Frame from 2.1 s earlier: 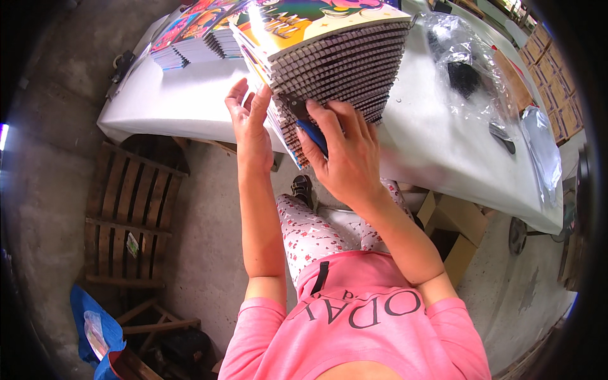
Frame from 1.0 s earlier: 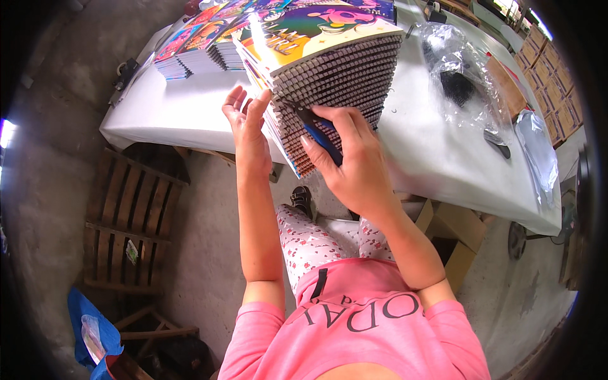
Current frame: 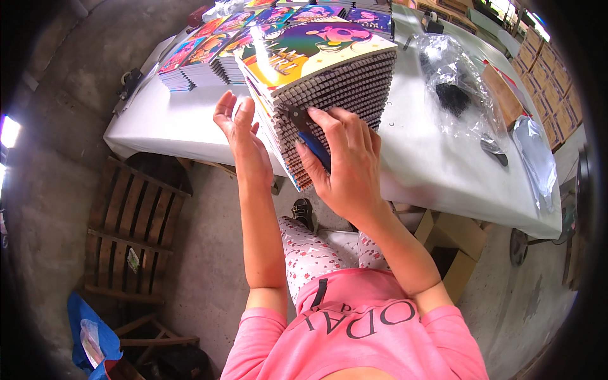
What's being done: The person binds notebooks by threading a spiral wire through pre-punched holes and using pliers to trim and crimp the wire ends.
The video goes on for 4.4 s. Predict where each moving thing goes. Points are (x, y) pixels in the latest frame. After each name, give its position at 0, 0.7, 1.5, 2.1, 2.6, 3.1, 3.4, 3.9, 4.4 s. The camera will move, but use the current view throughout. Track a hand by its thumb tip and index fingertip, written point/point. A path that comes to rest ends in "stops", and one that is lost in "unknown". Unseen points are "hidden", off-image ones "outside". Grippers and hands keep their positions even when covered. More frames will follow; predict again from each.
blue-handled pliers: (311, 141) (401, 142) (421, 142) (429, 143) (436, 144) stops
left hand: (248, 101)/(228, 93) (131, 214)/(137, 148) outside/(66, 360) (102, 199)/(75, 187) (261, 144)/(249, 135) (256, 155)/(249, 140) (255, 157)/(250, 142) (236, 147)/(232, 138) (204, 163)/(191, 163)
right hand: (303, 146)/(315, 113) (390, 152)/(399, 133) (422, 150)/(425, 135) (406, 141)/(403, 132) (409, 125)/(408, 117) (399, 135)/(402, 127) (399, 126)/(404, 127) (398, 140)/(397, 135) (462, 136)/(463, 117)

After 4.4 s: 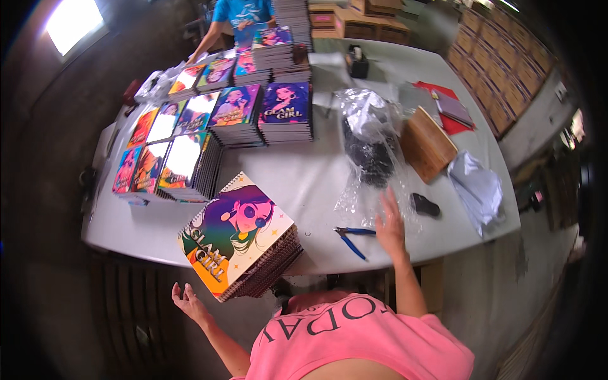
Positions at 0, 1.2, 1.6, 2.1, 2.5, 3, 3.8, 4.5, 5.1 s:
stack of spiral notebooks with cream top cover: (237, 236) (237, 236) (237, 236) (237, 236) (237, 236) (237, 236) (237, 236) (237, 236) (253, 239)
clear plastic bag with dark contents: (371, 152) hidden (100, 149) (67, 291) (131, 313) (150, 309) hidden hidden hidden
left hand: (185, 285)/(175, 283) (236, 321)/(225, 318) (185, 336)/(176, 332) (95, 315)/(82, 334) (130, 325)/(131, 323) (145, 308)/(144, 306) (130, 263)/(129, 259) (208, 242)/(222, 224) (236, 275)/(244, 258)

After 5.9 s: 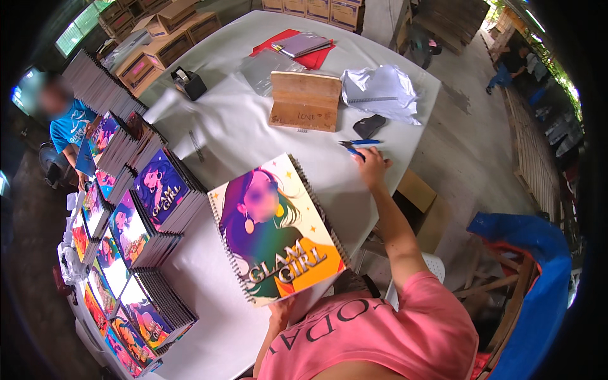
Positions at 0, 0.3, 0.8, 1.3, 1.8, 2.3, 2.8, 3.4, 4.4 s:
blue-handled pliers: (355, 146) (353, 138) hidden hidden hidden hidden hidden hidden (332, 153)
stack of spiral notebooks with cream top cover: (277, 230) (289, 171) (304, 139) (297, 145) (300, 149) (305, 151) (255, 215) (178, 289) (156, 292)
stack of spiral notebooks with orange top cover: hidden hidden (274, 218) (249, 236) (195, 230) stops
left hand: (302, 290)/(284, 276) (321, 236)/(299, 229) (269, 208)/(267, 200) (284, 179)/(272, 171) (292, 190)/(276, 170) (277, 154)/(262, 156) (220, 236)/(226, 204) (180, 300)/(182, 293) (198, 285)/(170, 264)
right hand: (353, 157)/(357, 153) (345, 141)/(345, 134) (333, 152)/(321, 144) (333, 144)/(322, 129) (333, 134)/(327, 114) (348, 136)/(350, 120) (334, 181)/(328, 167) (190, 258)/(187, 264) (197, 261)/(189, 229)

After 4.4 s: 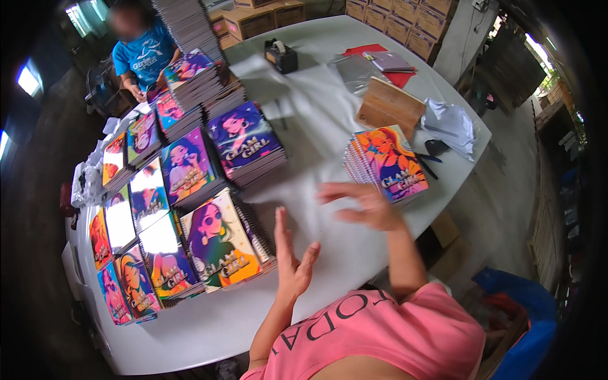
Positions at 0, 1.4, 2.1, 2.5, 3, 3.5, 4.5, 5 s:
stack of spiral notebooks with orange top cover: (388, 164) (288, 210) stops
crumpled white paper sheet: (449, 125) (449, 125) (449, 125) (460, 120) (456, 83) (330, 94) (271, 368) outside
loose spiral binding wire: (448, 131) (448, 131) (448, 131) (429, 150) (401, 176) (400, 181) hidden hidden
left hand: (316, 242)/(280, 210) (291, 285)/(289, 275) (389, 214)/(384, 206) (433, 124)/(441, 91) (427, 62)/(428, 54) (288, 142)/(243, 141) outside outside
right hand: (343, 213)/(329, 179) (319, 198)/(307, 199) (453, 145)/(453, 132) (466, 137)/(467, 133) (414, 191)/(412, 184) (392, 138)/(383, 130) (281, 371)/outside (278, 370)/(220, 352)

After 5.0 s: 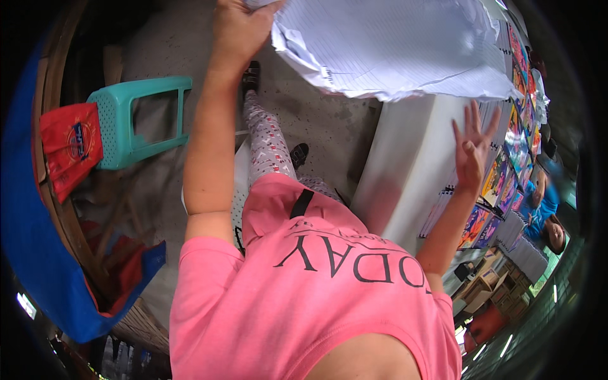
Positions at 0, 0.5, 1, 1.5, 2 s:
crumpled white paper sheet: (389, 46) outside (244, 35) (204, 18) (199, 19)
left hand: (274, 4)/outside (217, 14)/(216, 13) (218, 63)/(210, 68) (203, 66)/(192, 64) (191, 58)/(182, 61)
right hand: (476, 144)/(495, 107) (354, 86)/(349, 87) (345, 111)/(345, 110) (365, 117)/(371, 118) (338, 109)/(341, 108)

